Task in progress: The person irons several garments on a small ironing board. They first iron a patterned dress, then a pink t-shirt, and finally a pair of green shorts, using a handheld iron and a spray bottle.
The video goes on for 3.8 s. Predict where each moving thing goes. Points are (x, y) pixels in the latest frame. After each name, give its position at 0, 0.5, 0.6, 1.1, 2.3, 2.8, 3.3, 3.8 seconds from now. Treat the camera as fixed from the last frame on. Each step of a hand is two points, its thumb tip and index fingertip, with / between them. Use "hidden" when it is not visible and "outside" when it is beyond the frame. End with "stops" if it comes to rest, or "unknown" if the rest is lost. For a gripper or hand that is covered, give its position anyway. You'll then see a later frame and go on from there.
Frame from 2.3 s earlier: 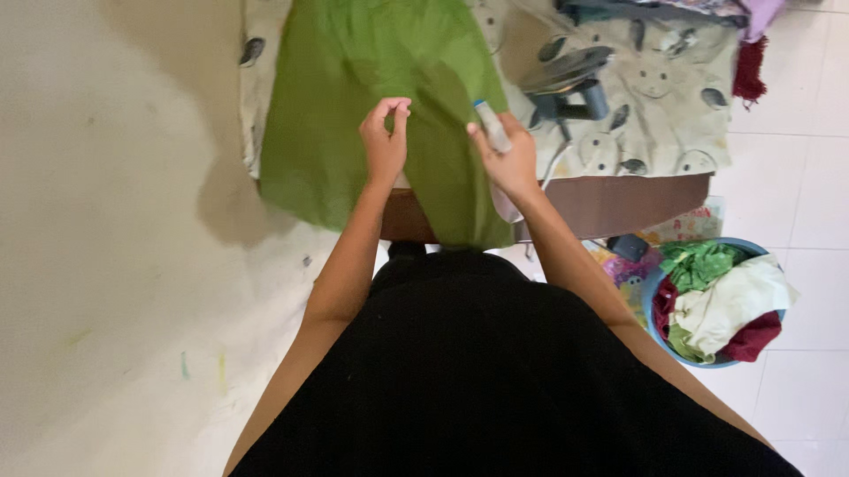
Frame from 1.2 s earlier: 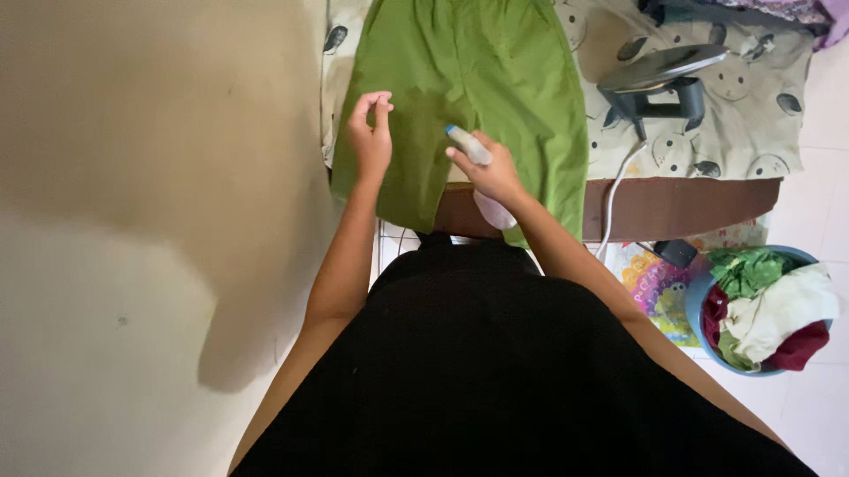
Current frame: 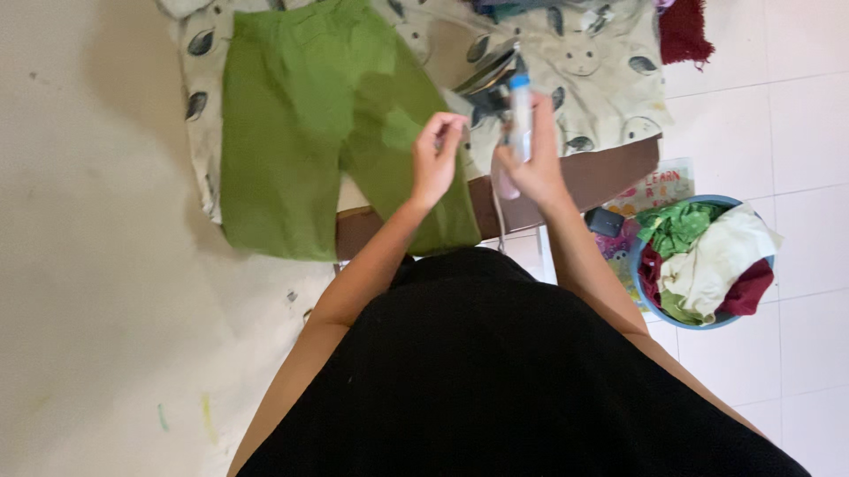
spray bottle with blue nozzle: (515, 139) (551, 61) (542, 63) stops
gray handheld iron: (488, 82) (488, 82) (488, 82) (488, 82) (380, 90) (385, 74) (366, 105) (363, 148)
left hand: (461, 124)/(466, 122) (528, 122)/(515, 99) (527, 122)/(514, 99) (460, 136)/(461, 137) (345, 152)/(333, 121) (353, 153)/(334, 117) (349, 153)/(322, 116) (347, 151)/(319, 115)
right hand: (502, 147)/(516, 101) (535, 63)/(576, 26) (526, 71)/(558, 34) (508, 131)/(529, 110) (371, 88)/(393, 63) (375, 61)/(397, 47) (359, 95)/(384, 79) (355, 141)/(380, 131)

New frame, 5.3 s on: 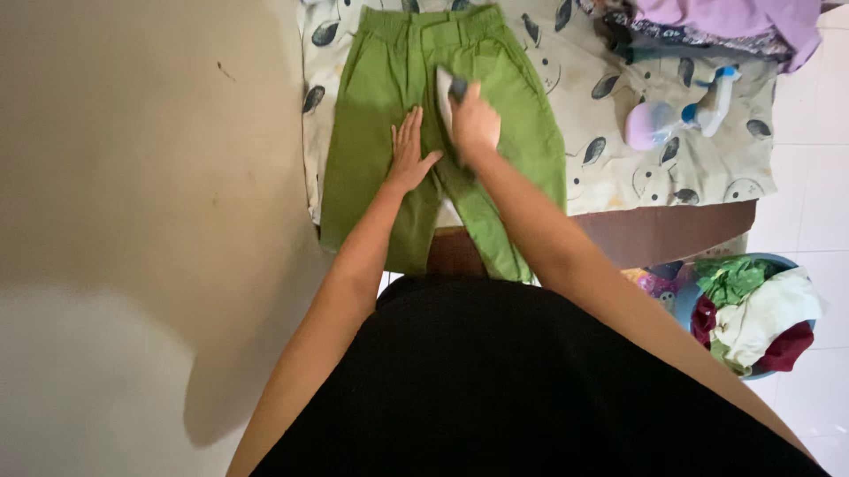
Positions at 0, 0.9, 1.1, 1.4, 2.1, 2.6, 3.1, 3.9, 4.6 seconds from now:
green shorts: (435, 133) (435, 133) (435, 133) (435, 133) (427, 148) (427, 150) (434, 143) (462, 155) (473, 149)
gray handheld iron: (458, 113) (480, 132) (518, 150) (533, 90) (518, 143) (459, 160) (518, 139) (609, 159) (609, 159)
left hand: (440, 152)/(420, 108) (431, 157)/(419, 112) (433, 155)/(421, 108) (438, 159)/(422, 132) (448, 197)/(434, 205) (436, 197)/(435, 204) (446, 201)/(436, 207) (520, 193)/(519, 177) (456, 175)/(447, 159)
right hand: (453, 97)/(475, 92) (467, 119)/(491, 114) (505, 143)/(530, 137) (520, 75)/(547, 65) (515, 124)/(530, 120) (450, 151)/(472, 141) (506, 128)/(532, 123) (511, 178)/(538, 151) (504, 121)/(520, 116)

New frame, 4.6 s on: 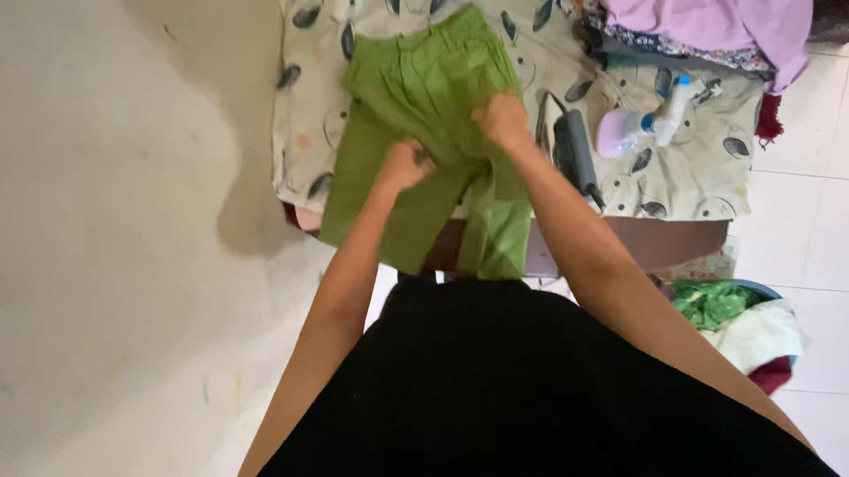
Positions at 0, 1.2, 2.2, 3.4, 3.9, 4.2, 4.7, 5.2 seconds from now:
green shorts: (444, 139) (469, 123) stops
gray handheld iron: (570, 152) (570, 152) (436, 144) (432, 90) (425, 150) (423, 149) (403, 127) (395, 140)
left hand: (430, 165)/(423, 151) (472, 122)/(463, 95) (372, 123)/(355, 119) (369, 135)/(363, 140) (354, 146)/(350, 152) (353, 169)/(348, 177) (351, 175)/(349, 180) (349, 182)/(347, 185)
right hand: (479, 116)/(496, 113) (556, 121)/(576, 92) (420, 137)/(444, 120) (420, 84)/(438, 76) (418, 141)/(432, 134) (407, 145)/(425, 134) (388, 123)/(408, 110) (378, 137)/(396, 125)

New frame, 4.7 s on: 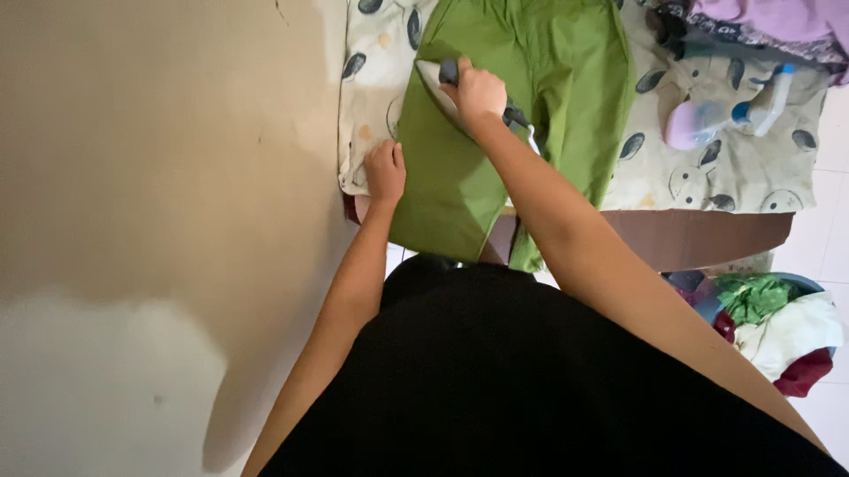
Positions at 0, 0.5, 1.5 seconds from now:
gray handheld iron: (458, 93) (448, 106) (499, 36)
left hand: (398, 143)/(396, 149) (396, 151)/(394, 155) (427, 93)/(416, 95)
right hand: (442, 87)/(465, 73) (430, 102)/(451, 90) (485, 21)/(511, 13)

